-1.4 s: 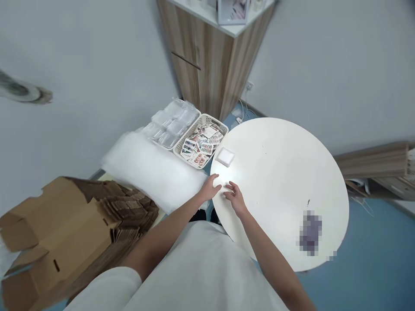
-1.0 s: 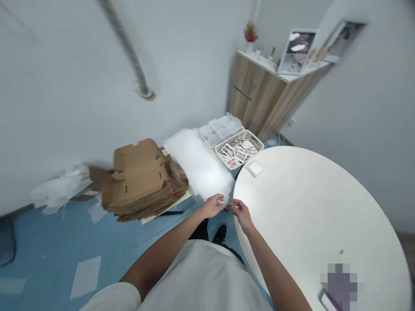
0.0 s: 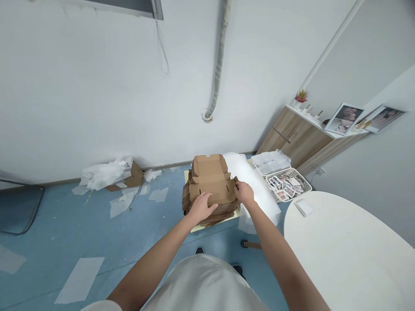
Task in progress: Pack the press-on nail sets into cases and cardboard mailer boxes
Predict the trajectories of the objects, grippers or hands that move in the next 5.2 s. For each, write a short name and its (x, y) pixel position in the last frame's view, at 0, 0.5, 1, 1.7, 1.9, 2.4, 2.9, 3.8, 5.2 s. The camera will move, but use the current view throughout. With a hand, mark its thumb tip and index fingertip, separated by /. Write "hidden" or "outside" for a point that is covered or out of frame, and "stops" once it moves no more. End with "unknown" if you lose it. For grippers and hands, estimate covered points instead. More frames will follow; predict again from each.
brown cardboard mailer box: (211, 181) (211, 180) (213, 177) (222, 174) (232, 174) (288, 210) (348, 279) (349, 285) (337, 279)
left hand: (218, 206)/(214, 197) (214, 199)/(215, 203) (215, 200)/(218, 199) (200, 188)/(192, 181) (203, 185)/(201, 185) (261, 205)/(259, 206) (315, 251)/(318, 256) (323, 275)/(330, 261) (326, 292)/(350, 277)
right hand: (236, 189)/(234, 187) (231, 191)/(231, 187) (236, 184)/(238, 177) (251, 183)/(251, 173) (262, 188)/(259, 181) (338, 246)/(329, 249) outside outside unknown

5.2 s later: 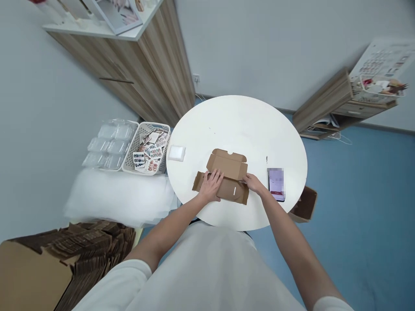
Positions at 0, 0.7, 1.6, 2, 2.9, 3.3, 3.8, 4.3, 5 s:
brown cardboard mailer box: (224, 179) (224, 180) (219, 179) (219, 180) (216, 183) (219, 181) (223, 180) (222, 180) (227, 180)
left hand: (220, 201)/(224, 174) (213, 201)/(211, 176) (199, 188)/(199, 180) (204, 188)/(202, 183) (202, 194)/(199, 183) (204, 207)/(208, 178) (209, 206)/(210, 178) (210, 206)/(212, 179) (212, 203)/(211, 180)

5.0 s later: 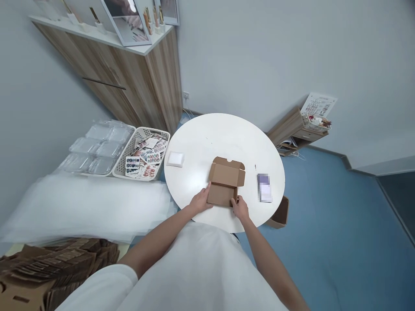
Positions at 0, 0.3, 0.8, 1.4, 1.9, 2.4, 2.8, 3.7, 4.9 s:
white foam-wrapped nail case: (175, 159) (175, 159) (175, 159) (175, 159) (175, 159) (175, 159) (180, 166) (207, 163) (237, 187)
brown cardboard mailer box: (224, 185) (224, 185) (231, 174) stops
left hand: (212, 207)/(210, 184) (215, 205)/(210, 192) (223, 194)/(218, 182) (223, 196)/(213, 183) (185, 179)/(178, 173) (178, 170)/(171, 163) (176, 172)/(174, 169) (201, 168)/(199, 167) (229, 197)/(230, 189)
right hand: (234, 200)/(235, 200) (236, 204)/(237, 199) (244, 195)/(242, 188) (244, 197)/(243, 189) (213, 193)/(212, 189) (182, 167)/(187, 162) (186, 170)/(188, 170) (213, 170)/(215, 169) (241, 193)/(239, 189)

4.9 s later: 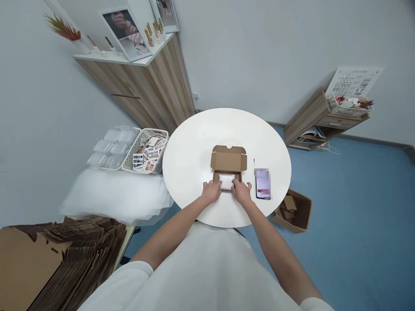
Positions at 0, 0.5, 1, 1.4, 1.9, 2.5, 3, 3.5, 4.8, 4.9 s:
white foam-wrapped nail case: (226, 181) (225, 183) (220, 183) (209, 180) (208, 174) (208, 174) (208, 174) hidden hidden hidden
brown cardboard mailer box: (228, 170) (228, 170) (226, 173) (217, 170) (217, 171) (215, 169) (213, 169) (212, 180) stops
left hand: (220, 191)/(222, 184) (216, 198)/(221, 186) (210, 191)/(210, 180) (200, 187)/(201, 177) (197, 174)/(198, 174) (200, 146)/(208, 156) (190, 149)/(204, 157) (199, 179)/(198, 176) (197, 177)/(199, 172) (197, 177)/(199, 172)
right hand: (234, 188)/(232, 184) (235, 191)/(230, 185) (238, 191)/(237, 184) (226, 189)/(227, 181) (225, 188)/(229, 182) (235, 156)/(232, 165) (230, 174)/(228, 163) (221, 187)/(225, 185) (224, 182)/(226, 175) (225, 180)/(226, 174)

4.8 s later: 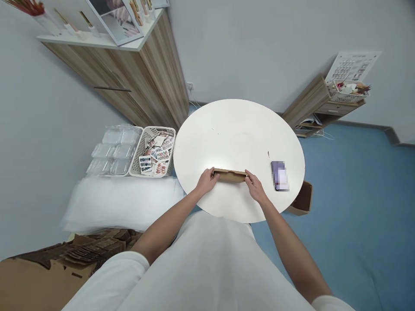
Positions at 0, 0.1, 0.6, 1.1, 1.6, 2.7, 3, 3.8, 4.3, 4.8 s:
brown cardboard mailer box: (230, 175) (229, 176) (229, 177) (227, 177) (228, 179) (232, 183) (235, 188) (234, 187) (281, 202) (312, 201)
left hand: (218, 176)/(217, 170) (217, 175)/(217, 170) (217, 175)/(216, 166) (216, 175)/(216, 167) (212, 169)/(215, 169) (222, 192)/(217, 179) (225, 195)/(222, 180) (244, 198)/(242, 182) (328, 217)/(316, 198) (362, 218)/(353, 199)
right hand: (247, 178)/(246, 170) (248, 176)/(245, 170) (247, 174)/(244, 171) (248, 171)/(243, 172) (247, 173)/(242, 173) (246, 195)/(248, 189) (245, 197)/(252, 187) (266, 201)/(268, 185) (336, 223)/(341, 215) (368, 227)/(375, 225)

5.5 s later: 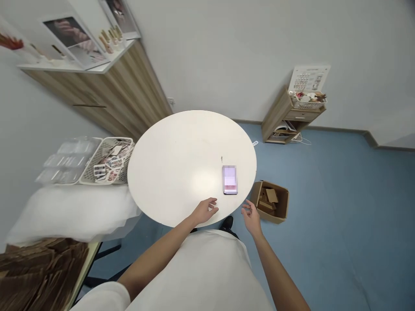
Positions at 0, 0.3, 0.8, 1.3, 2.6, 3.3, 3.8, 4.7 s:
press-on nail set card: (116, 162) (116, 162) (116, 162) (116, 162) (116, 162) (116, 162) (115, 164) (137, 172)
left hand: (217, 209)/(218, 201) (180, 214)/(182, 207) (180, 211)/(183, 204) (170, 197)/(171, 191) (115, 174)/(117, 168) (116, 174)/(117, 168) (115, 172)/(115, 169) (129, 177)/(131, 173)
right hand: (243, 209)/(246, 201) (217, 200)/(222, 190) (220, 190)/(228, 183) (198, 186)/(201, 177) (117, 171)/(120, 170) (122, 167)/(121, 165) (118, 166)/(118, 159) (138, 176)/(145, 170)

